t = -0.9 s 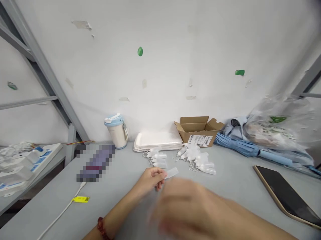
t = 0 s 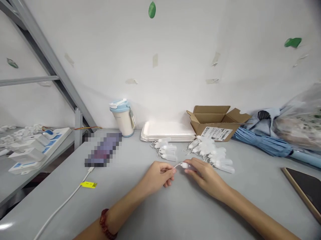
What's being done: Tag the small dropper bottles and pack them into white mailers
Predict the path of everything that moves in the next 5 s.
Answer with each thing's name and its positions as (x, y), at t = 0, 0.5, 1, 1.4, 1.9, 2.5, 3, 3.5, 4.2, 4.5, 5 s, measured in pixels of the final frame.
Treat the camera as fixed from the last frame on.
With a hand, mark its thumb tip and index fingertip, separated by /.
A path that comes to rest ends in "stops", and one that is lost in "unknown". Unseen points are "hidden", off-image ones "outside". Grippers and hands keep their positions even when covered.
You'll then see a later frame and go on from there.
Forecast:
small translucent dropper bottle with white cap: (187, 166) (187, 164) (187, 165) (185, 167) (183, 173) (183, 175) (187, 164) (182, 169) (170, 157) stops
left hand: (178, 170)/(176, 177) (176, 169)/(173, 161) (177, 167)/(176, 172) (177, 167)/(177, 172) (177, 171)/(176, 176) (179, 175)/(177, 180) (177, 167)/(178, 166) (178, 169)/(177, 175) (160, 153)/(159, 147) (164, 158)/(166, 150) (165, 160)/(168, 151)
right hand: (186, 169)/(182, 165) (189, 167)/(184, 163) (189, 168)/(184, 164) (188, 171)/(182, 166) (186, 176)/(180, 174) (185, 179)/(181, 179) (188, 168)/(184, 163) (184, 174)/(179, 169) (225, 149)/(213, 147) (233, 155)/(218, 149) (209, 147)/(204, 143)

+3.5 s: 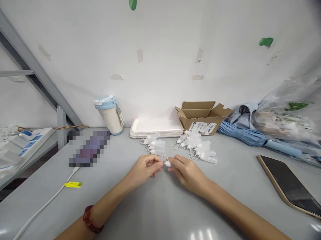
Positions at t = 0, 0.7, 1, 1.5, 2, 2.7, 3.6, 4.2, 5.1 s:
small translucent dropper bottle with white cap: (170, 163) (159, 153) stops
small translucent dropper bottle with white cap: hidden hidden hidden (200, 142) (201, 140) (180, 153) (180, 155) stops
left hand: (164, 163)/(164, 169) (148, 149)/(148, 144) (152, 154)/(155, 146) (153, 156)/(157, 147) (156, 160)/(160, 150) (166, 162)/(166, 169) (164, 160)/(166, 166) (165, 162)/(168, 168) (166, 164)/(167, 170)
right hand: (170, 168)/(166, 164) (209, 142)/(199, 141) (217, 147)/(204, 143) (195, 141)/(191, 138) (196, 137)/(192, 133) (182, 155)/(178, 151) (183, 156)/(179, 152) stops

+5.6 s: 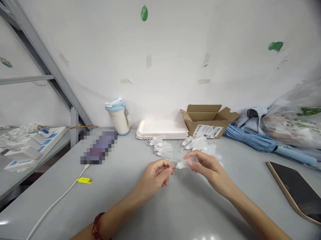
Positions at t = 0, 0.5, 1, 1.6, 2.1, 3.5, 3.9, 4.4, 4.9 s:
small translucent dropper bottle with white cap: (186, 163) (186, 163) (187, 164) (185, 170) (185, 163) (180, 164) (179, 162) (179, 162) (176, 167)
left hand: (173, 167)/(174, 171) (175, 169)/(176, 173) (175, 171)/(176, 176) (179, 177)/(177, 183) (174, 167)/(174, 177) (167, 161)/(166, 170) (167, 161)/(165, 169) (166, 159)/(168, 168) (167, 164)/(166, 173)
right hand: (189, 160)/(185, 162) (190, 160)/(186, 162) (189, 161)/(187, 164) (185, 167)/(184, 171) (188, 161)/(184, 163) (182, 168)/(175, 160) (182, 164)/(177, 161) (182, 165)/(176, 161) (179, 167)/(175, 172)

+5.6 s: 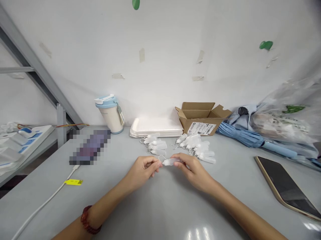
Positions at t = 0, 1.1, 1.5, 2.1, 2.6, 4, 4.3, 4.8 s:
small translucent dropper bottle with white cap: (172, 161) (175, 160) (172, 168) (171, 165) (164, 157) (159, 153) stops
small translucent dropper bottle with white cap: hidden hidden hidden hidden (204, 147) (172, 160) stops
left hand: (162, 163)/(161, 171) (160, 161)/(160, 169) (164, 170)/(160, 176) (161, 165)/(160, 170) (155, 160)/(155, 164) (160, 159)/(161, 168) stops
right hand: (175, 161)/(170, 161) (179, 159)/(176, 162) (174, 166)/(169, 168) (173, 165)/(170, 164) (206, 150)/(202, 145) (178, 159)/(173, 161) stops

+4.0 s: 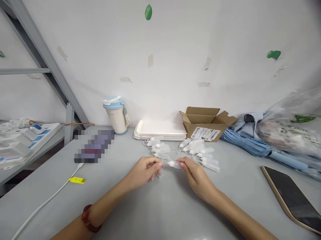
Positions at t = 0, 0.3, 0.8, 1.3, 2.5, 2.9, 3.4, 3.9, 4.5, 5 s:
small translucent dropper bottle with white cap: (175, 164) (174, 166) (175, 165) (174, 166) (173, 171) (173, 172) (173, 169) (173, 169) (154, 167) (155, 170)
left hand: (163, 163)/(163, 172) (162, 160)/(164, 168) (163, 161)/(165, 170) (163, 162)/(164, 171) (166, 167)/(165, 177) (167, 170)/(165, 179) (164, 162)/(166, 174) (165, 166)/(164, 176) (148, 153)/(148, 160) (155, 155)/(153, 162)
right hand: (181, 163)/(176, 166) (181, 164)/(175, 167) (181, 164)/(175, 167) (182, 165)/(175, 167) (179, 171)/(173, 174) (178, 173)/(172, 174) (178, 170)/(172, 169) (177, 171)/(172, 170) (174, 177)/(168, 165) (156, 208)/(150, 178)

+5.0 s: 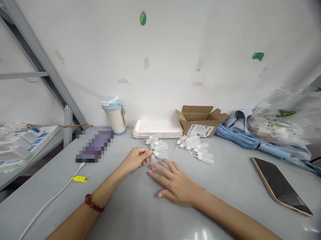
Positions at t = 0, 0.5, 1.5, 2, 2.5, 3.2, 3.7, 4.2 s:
small translucent dropper bottle with white cap: (154, 164) (160, 158) (166, 155) stops
small translucent dropper bottle with white cap: hidden hidden (192, 145) (187, 144) (185, 147) (175, 160) stops
left hand: (153, 150)/(152, 157) (151, 150)/(149, 157) (160, 164)/(165, 166) (159, 161)/(164, 161) (162, 159)/(163, 155) (162, 156)/(162, 162) (163, 156)/(163, 165) (165, 158)/(163, 168)
right hand: (157, 197)/(150, 172) (161, 189)/(156, 170) (198, 144)/(191, 144) (186, 146)/(182, 141) (184, 149)/(182, 146) (176, 160)/(171, 161) (175, 161)/(170, 163) (174, 162)/(170, 164)

